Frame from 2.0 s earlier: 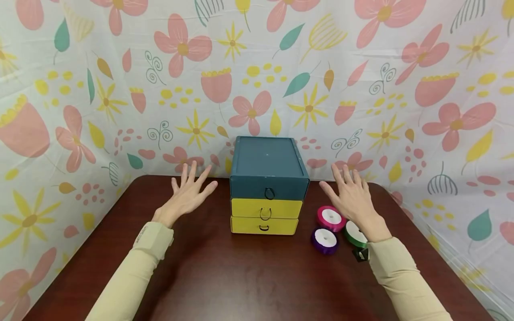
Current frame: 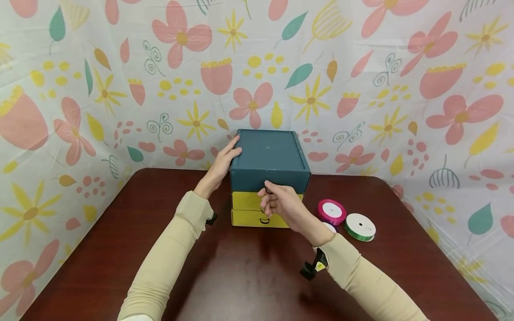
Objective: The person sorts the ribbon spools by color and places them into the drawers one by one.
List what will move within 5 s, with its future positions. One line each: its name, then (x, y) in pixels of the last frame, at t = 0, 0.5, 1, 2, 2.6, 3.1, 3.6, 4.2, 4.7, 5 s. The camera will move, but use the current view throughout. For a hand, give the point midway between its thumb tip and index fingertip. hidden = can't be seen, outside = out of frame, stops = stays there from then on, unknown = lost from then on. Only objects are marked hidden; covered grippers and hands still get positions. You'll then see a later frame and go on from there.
teal drawer: (270, 181) (271, 184) (272, 190) (273, 204) (274, 214) (273, 222) stops
right hand: (270, 190) (272, 197) (274, 205) (275, 222) (275, 235) (276, 243) (292, 270) (343, 188) (330, 200) (331, 206)

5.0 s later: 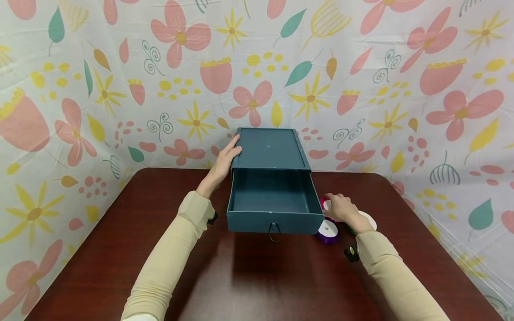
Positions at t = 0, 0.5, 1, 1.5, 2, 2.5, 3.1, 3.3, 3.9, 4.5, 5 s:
pink ribbon spool: (332, 208) (331, 207) (329, 200) (327, 192) (327, 184) (327, 176) (317, 173) (305, 178) (280, 189) (273, 190) (270, 193)
right hand: (332, 204) (330, 202) (328, 198) (329, 191) (330, 183) (328, 174) (316, 172) (304, 176) (280, 190) (272, 190) (271, 188)

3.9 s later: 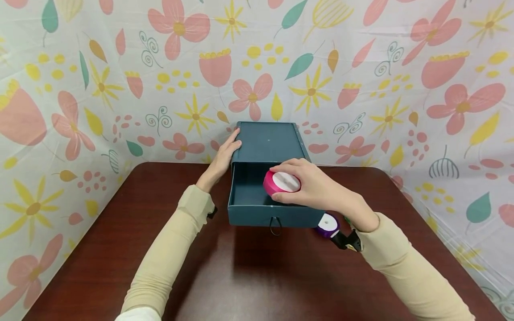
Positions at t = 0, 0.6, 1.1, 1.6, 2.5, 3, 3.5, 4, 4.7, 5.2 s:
teal drawer: (275, 215) (275, 215) (275, 215) (275, 215) (275, 215) (276, 214) (276, 207) (274, 193) (273, 182) (272, 177)
pink ribbon spool: (282, 185) (274, 185) (271, 189) (273, 188) (273, 188) (273, 188) (273, 188) (273, 188) (273, 188) hidden
right hand: (281, 185) (273, 186) (272, 183) (283, 195) (268, 252) (278, 233) (280, 224) (277, 209) (275, 195) (274, 189)

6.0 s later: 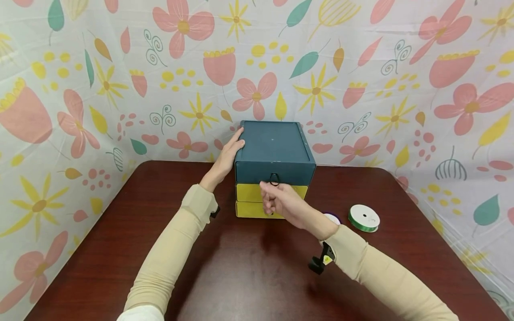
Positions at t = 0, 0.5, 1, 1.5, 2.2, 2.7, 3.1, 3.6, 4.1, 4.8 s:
yellow drawer: (264, 193) (264, 193) (272, 195) (272, 199) (274, 209) (274, 216) (274, 221) (275, 228) (275, 234) (275, 236)
right hand: (270, 192) (268, 204) (270, 201) (272, 208) (272, 220) (272, 228) (272, 233) (271, 239) (271, 246) (263, 270)

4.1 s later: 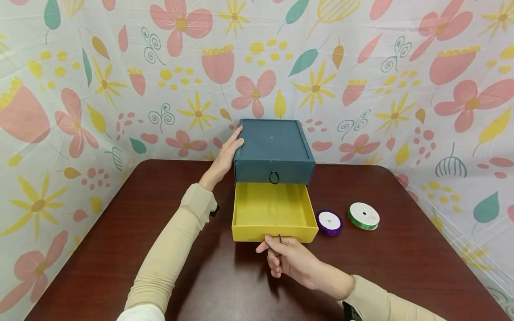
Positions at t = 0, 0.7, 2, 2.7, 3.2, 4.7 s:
purple ribbon spool: (328, 223) (328, 223) (327, 220) (327, 212) (328, 200) (276, 206)
right hand: (270, 244) (263, 269) (326, 219) (329, 207) (329, 195) (275, 204)

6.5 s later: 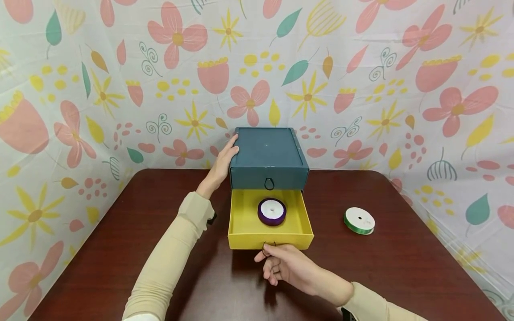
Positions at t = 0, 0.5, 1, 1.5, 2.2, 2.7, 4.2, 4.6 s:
yellow drawer: (271, 240) (270, 232) (269, 218) (268, 208) (267, 200) stops
yellow drawer: hidden hidden hidden (259, 217) (259, 217) (259, 217) (265, 220) (265, 230)
right hand: (269, 254) (270, 245) (269, 231) (269, 219) (268, 209) (269, 220) (265, 227) (265, 239)

